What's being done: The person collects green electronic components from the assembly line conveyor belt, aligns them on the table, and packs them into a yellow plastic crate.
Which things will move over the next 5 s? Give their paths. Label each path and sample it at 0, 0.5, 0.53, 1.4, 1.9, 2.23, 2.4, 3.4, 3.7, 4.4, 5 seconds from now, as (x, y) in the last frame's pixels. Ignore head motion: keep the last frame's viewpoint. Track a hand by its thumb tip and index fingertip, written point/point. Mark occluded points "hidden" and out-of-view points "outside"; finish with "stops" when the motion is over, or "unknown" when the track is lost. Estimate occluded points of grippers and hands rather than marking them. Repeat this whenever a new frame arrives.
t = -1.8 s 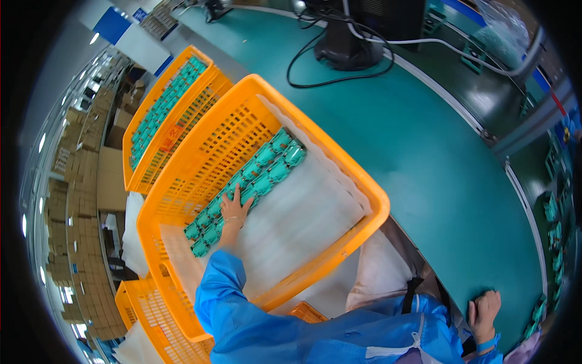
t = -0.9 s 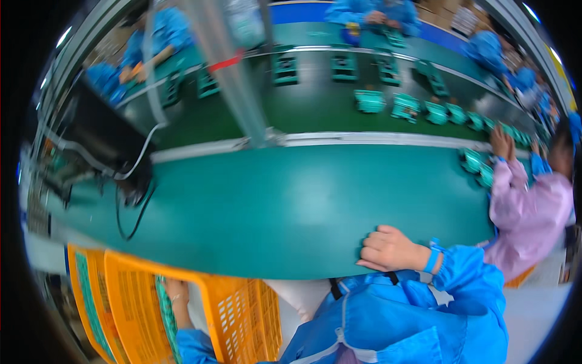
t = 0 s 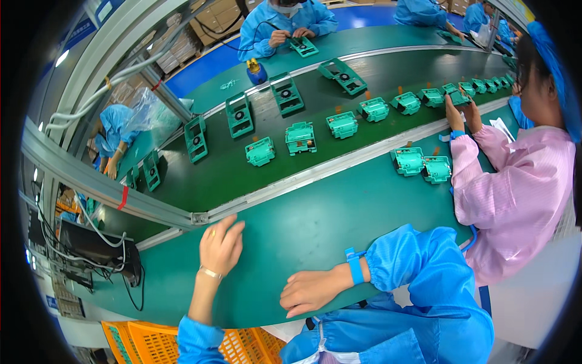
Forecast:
green plastic component: (408, 161) (408, 161) (408, 161) (402, 160) (333, 202) (335, 203) (337, 207) (154, 330) outside (212, 342) hidden
green plastic component: (436, 169) (436, 169) (436, 169) (424, 158) (364, 189) (369, 193) (359, 200) (149, 325) outside (209, 331) hidden
left hand: (236, 240)/(240, 228) (255, 207)/(248, 189) (255, 207)/(249, 190) (258, 210)/(255, 196) (327, 224)/(316, 182) (337, 223)/(334, 178) (349, 223)/(341, 178) (179, 325)/(142, 316) (185, 363)/outside (220, 331)/(203, 335) (213, 337)/(196, 336)
right hand: (291, 319)/(296, 307) (280, 291)/(290, 283) (279, 290)/(289, 282) (416, 155)/(428, 143) (355, 195)/(366, 164) (371, 213)/(374, 170) (367, 218)/(367, 176) (380, 189)/(375, 175) (376, 192)/(376, 181) (387, 185)/(385, 173) (363, 205)/(361, 193)

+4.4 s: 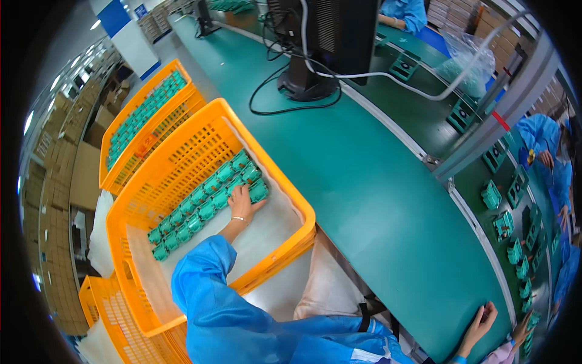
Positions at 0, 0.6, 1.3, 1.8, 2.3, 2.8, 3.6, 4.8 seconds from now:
green plastic component: (491, 195) (491, 195) (491, 195) (482, 184) (485, 189) (485, 189) (429, 222) (428, 236)
green plastic component: (503, 225) (503, 225) (503, 225) (503, 225) (490, 205) (489, 205) (449, 233) (461, 267)
green plastic component: (514, 251) (514, 251) (514, 251) (514, 251) (497, 226) (497, 225) (462, 264) (476, 264)
green plastic component: (522, 268) (522, 268) (522, 268) (509, 248) (502, 240) (500, 240) (474, 271) (482, 274)
green plastic component: (525, 288) (525, 288) (525, 288) (518, 271) (514, 241) stops
left hand: (263, 202)/(248, 185) (248, 194)/(236, 174) (446, 190)/(470, 182) (464, 192)/(487, 177) (471, 215)/(494, 188) (477, 212)/(488, 186) (430, 246)/(441, 207) (441, 268)/(473, 255)
right hand: (483, 309)/(489, 303) (474, 301)/(483, 296) (477, 271)/(496, 259) (500, 250)/(530, 243) (486, 237)/(511, 229) (487, 236)/(508, 230) (452, 279)/(479, 264) (465, 279)/(487, 272)

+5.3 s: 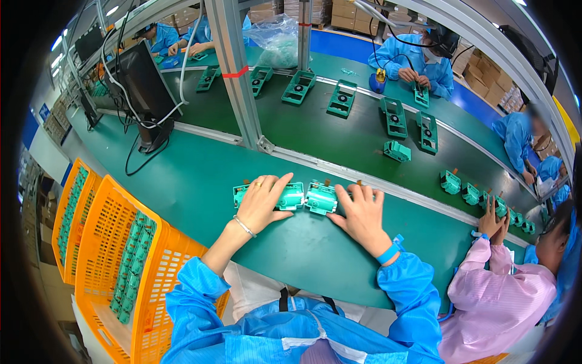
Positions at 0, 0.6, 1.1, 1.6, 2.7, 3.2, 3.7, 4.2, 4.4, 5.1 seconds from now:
green plastic component: (244, 195) (243, 194) (234, 188) (113, 237) (156, 261) hidden hidden hidden hidden (151, 259)
green plastic component: (289, 196) (285, 198) (283, 190) (132, 216) (150, 276) hidden hidden hidden hidden (146, 274)
green plastic component: (321, 197) (312, 194) (312, 194) (312, 194) (312, 194) (304, 190) (293, 184) (283, 180) (255, 185) (120, 279)
green plastic component: (353, 199) (350, 201) (349, 199) (352, 199) (362, 204) (338, 199) (328, 190) (319, 184) (298, 189) (130, 266)
green plastic component: (397, 151) (397, 151) (397, 151) (397, 151) (397, 151) (397, 151) (397, 151) (397, 151) (365, 146) (344, 195)
left hand: (287, 215)/(288, 174) (290, 220)/(288, 176) (283, 207)/(276, 173) (144, 224)/(129, 205) (166, 270)/(147, 256) (157, 204)/(150, 189) (328, 217)/(330, 177) (311, 200)/(319, 168) (288, 210)/(296, 172) (138, 276)/(122, 263)
right hand: (332, 215)/(340, 188) (349, 226)/(365, 181) (348, 218)/(360, 185) (359, 216)/(367, 185) (357, 223)/(375, 189) (340, 224)/(356, 185) (332, 222)/(339, 191) (359, 162)/(373, 138) (366, 156)/(375, 138) (332, 210)/(334, 200)

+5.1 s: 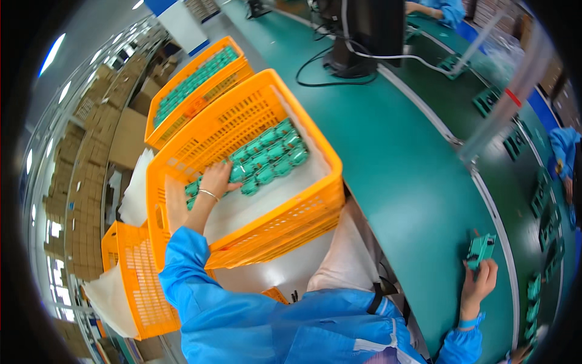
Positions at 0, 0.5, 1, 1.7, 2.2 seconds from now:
green plastic component: (216, 177) (216, 202) (219, 204) hidden hidden
green plastic component: (238, 173) (232, 197) (234, 198) hidden hidden
green plastic component: (480, 250) (488, 252) (489, 256) (452, 190) (450, 190)
left hand: (239, 186)/(229, 164) (236, 211)/(226, 191) (241, 210)/(231, 187) (305, 136)/(310, 119) (428, 207)/(450, 178)
right hand: (472, 263)/(483, 260) (477, 265)/(488, 259) (480, 266)/(491, 262) (449, 202)/(449, 197) (450, 234)/(449, 225)

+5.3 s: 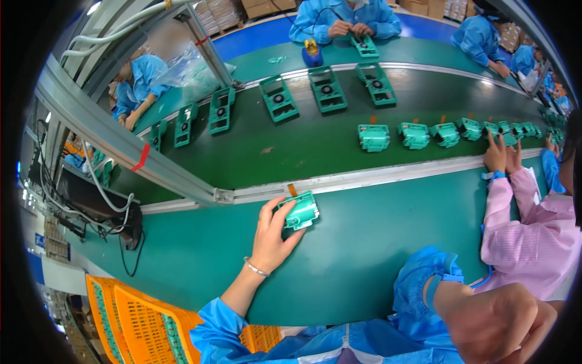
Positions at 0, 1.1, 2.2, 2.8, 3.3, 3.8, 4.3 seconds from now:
green plastic component: (299, 211) (302, 211) (308, 211) (313, 211) (317, 210) (318, 210) (324, 209)

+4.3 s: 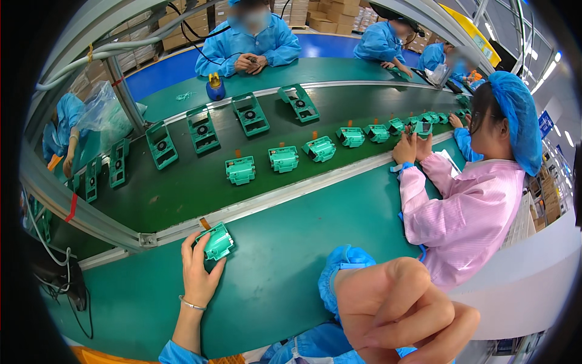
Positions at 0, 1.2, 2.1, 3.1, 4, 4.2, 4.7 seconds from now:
green plastic component: (216, 241) (226, 238) hidden (231, 237) (241, 233) (246, 231) (251, 232)
left hand: (222, 261)/(208, 236) (233, 257)/(218, 232) unknown
right hand: outside/(397, 358) outside (460, 334)/(463, 327) (453, 327)/(450, 325) (462, 314)/(473, 308) (472, 305)/(477, 300) (480, 296)/(483, 285)

